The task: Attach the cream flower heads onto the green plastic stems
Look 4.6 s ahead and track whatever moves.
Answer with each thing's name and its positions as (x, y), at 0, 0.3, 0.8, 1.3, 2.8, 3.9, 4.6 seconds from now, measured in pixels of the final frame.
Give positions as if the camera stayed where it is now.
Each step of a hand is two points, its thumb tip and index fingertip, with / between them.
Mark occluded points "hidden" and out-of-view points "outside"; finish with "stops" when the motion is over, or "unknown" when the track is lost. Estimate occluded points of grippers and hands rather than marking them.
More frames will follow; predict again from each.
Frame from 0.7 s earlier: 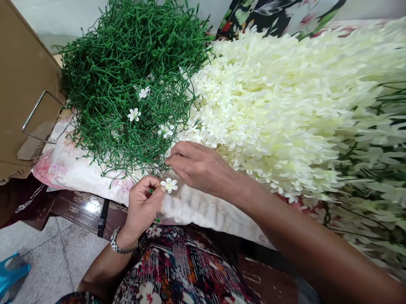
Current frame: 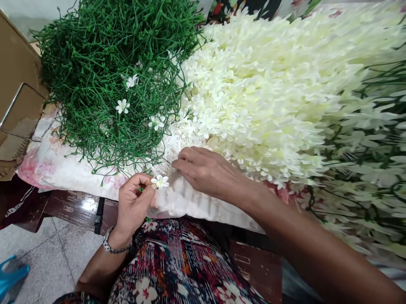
green plastic stem: (143, 187) (145, 190) (173, 210) (188, 226) (194, 211) (202, 205) (196, 207)
cream flower head: (160, 182) (163, 181) (180, 187) (197, 196) (213, 203) (226, 202) (220, 198)
left hand: (154, 185)/(152, 189) (156, 185)/(156, 191) (174, 195)/(180, 193) (181, 208)/(193, 203) (215, 209)/(213, 211) (227, 200)/(215, 211) (221, 204)/(211, 210)
right hand: (182, 167)/(178, 170) (188, 168)/(185, 173) (203, 197)/(195, 199) (214, 178)/(209, 179) (217, 206)/(223, 216) (232, 204)/(231, 208) (229, 208)/(228, 212)

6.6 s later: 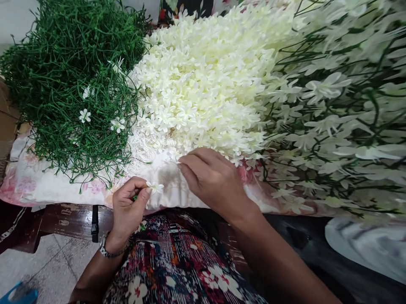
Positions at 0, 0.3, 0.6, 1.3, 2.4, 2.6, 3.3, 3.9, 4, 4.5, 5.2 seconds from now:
green plastic stem: (136, 197) (134, 196) (136, 195) (142, 198) (149, 205) (148, 205) (159, 204) (170, 205) (168, 203) (180, 205) (180, 204)
cream flower head: (155, 187) (154, 186) (155, 185) (159, 185) (168, 193) (168, 198) (178, 204) (186, 212) stops
white plastic stamen: hidden hidden (169, 164) (169, 188) hidden hidden hidden hidden hidden hidden hidden
left hand: (149, 188)/(148, 192) (148, 187)/(148, 192) (149, 186)/(149, 191) (154, 187)/(154, 190) (163, 196)/(169, 194) (166, 196)/(168, 196) (163, 202)/(171, 201) (174, 203)/(176, 193) (172, 203)/(175, 200) (178, 203)/(187, 202) (176, 205)/(184, 205)
right hand: (186, 164)/(184, 167) (174, 160)/(177, 166) (178, 160)/(178, 165) (178, 190)/(174, 190) (173, 196)/(168, 195) (173, 199)/(166, 189) (183, 202)/(180, 200) (191, 210)/(187, 208) (192, 210)/(189, 208) (195, 208)/(192, 206) (193, 209)/(190, 210)

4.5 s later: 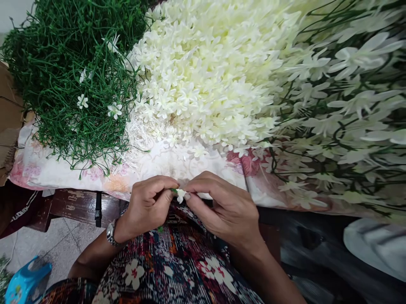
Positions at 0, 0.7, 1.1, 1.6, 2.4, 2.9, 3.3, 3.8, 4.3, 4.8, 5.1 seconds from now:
green plastic stem: (174, 192) (174, 191) (175, 191) (177, 192) (166, 182) (165, 182) (164, 183) (165, 184) (166, 181) stops
cream flower head: (181, 195) (180, 196) (180, 194) (181, 194) (169, 184) (169, 183) (168, 184) (168, 183) (168, 180) stops
left hand: (171, 189)/(181, 189) (170, 191)/(178, 191) (168, 190)/(178, 191) (168, 191)/(177, 196) (163, 183)/(171, 185) (163, 183)/(171, 184) (162, 183)/(169, 184) (160, 185)/(168, 186) (159, 184)/(170, 185) (162, 180)/(170, 177) (162, 181)/(169, 181)
right hand: (188, 195)/(183, 192) (187, 195)/(183, 196) (186, 192)/(183, 192) (184, 192)/(182, 192) (175, 188)/(171, 186) (174, 184)/(173, 181) (172, 186)/(171, 184) (173, 186)/(169, 185) (172, 184)/(167, 183) (174, 181)/(170, 179) (174, 184)/(170, 182)

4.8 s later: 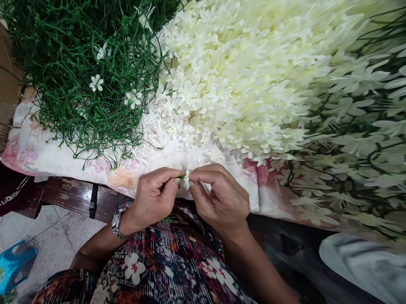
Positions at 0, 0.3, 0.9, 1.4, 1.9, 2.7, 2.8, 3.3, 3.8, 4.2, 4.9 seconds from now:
green plastic stem: (181, 178) (182, 180) (179, 181) (180, 179) (174, 175) (179, 179) (179, 180) (175, 175) (173, 174) (172, 173) (172, 178)
cream flower head: (187, 179) (186, 181) (184, 182) (184, 178) (182, 176) (183, 180) (184, 180) (180, 176) (177, 173) (176, 172) (177, 177)
white plastic stamen: hidden hidden hidden hidden (192, 178) (190, 182) hidden hidden hidden hidden (183, 175)
left hand: (178, 180)/(186, 178) (177, 181)/(184, 182) (178, 182)/(186, 187) (178, 178)/(185, 184) (176, 176)/(180, 179) (175, 182)/(184, 181) (175, 181)/(184, 181) (173, 176)/(179, 177) (172, 174)/(179, 177) (172, 175)/(178, 177) (173, 178)/(179, 180)
right hand: (190, 183)/(189, 180) (190, 185)/(189, 183) (189, 185)/(186, 183) (188, 182)/(185, 180) (194, 181)/(195, 170) (191, 184)/(188, 184) (190, 183)/(188, 183) (184, 179)/(182, 177) (181, 177)/(178, 175) (181, 175)/(176, 172) (189, 182)/(181, 177)

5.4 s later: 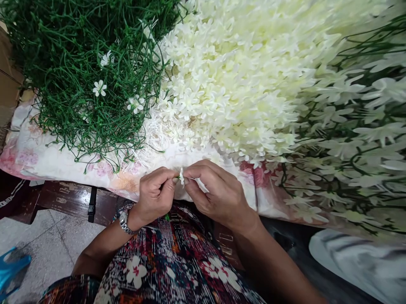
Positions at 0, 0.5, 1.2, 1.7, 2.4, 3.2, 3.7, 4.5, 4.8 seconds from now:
green plastic stem: (178, 178) (176, 176) (175, 176) (173, 199) (179, 187) (187, 194) (192, 199) (191, 199) (200, 185)
cream flower head: (181, 177) (179, 175) (179, 175) (172, 165) (159, 194) (179, 190) (198, 202) (197, 200) (178, 185)
left hand: (177, 178)/(182, 182) (175, 177)/(180, 181) (176, 176)/(181, 182) (168, 168)/(170, 164) (177, 193)/(183, 186) (190, 195)/(197, 196) (193, 201)/(188, 217) (191, 200)/(191, 212) (179, 192)/(181, 198)
right hand: (188, 180)/(184, 181) (184, 177)/(180, 177) (183, 178)/(179, 177) (176, 215)/(177, 194) (196, 192)/(188, 190) (202, 199)/(194, 193) (213, 209)/(203, 206) (204, 205)/(198, 201) (216, 201)/(222, 177)

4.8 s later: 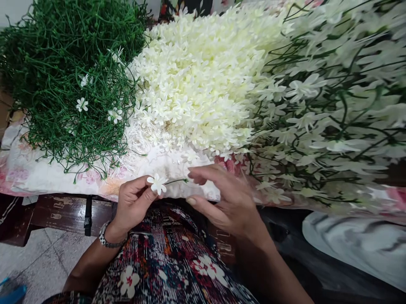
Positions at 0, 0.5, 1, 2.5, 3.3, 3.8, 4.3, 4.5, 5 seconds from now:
green plastic stem: (176, 181) (153, 199) (146, 184) (128, 175) (132, 177) (133, 177) (133, 177) (134, 176) (142, 177)
cream flower head: (157, 183) (139, 209) (131, 187) (117, 177) (123, 179) (123, 179) (123, 179) (124, 180) (131, 180)
cream flower head: (190, 156) (190, 156) (190, 156) (149, 180) (151, 182) (152, 181) stops
white plastic stamen: hidden hidden hidden hidden hidden (162, 148) (162, 143) (178, 158) hidden
left hand: (158, 189)/(162, 195) (160, 201)/(164, 195) (154, 185)/(153, 186) (134, 175)/(135, 174) (137, 177)/(138, 177) (138, 177)/(139, 177) (138, 177)/(139, 176) (139, 177)/(140, 175) (148, 178)/(148, 174)
right hand: (190, 193)/(190, 172) (167, 204)/(160, 199) (191, 172)/(188, 167) (138, 138)/(135, 136) (164, 148)/(165, 153) (159, 145)/(161, 147) (170, 142)/(170, 146) (186, 158)/(187, 161) (201, 169)/(199, 170)

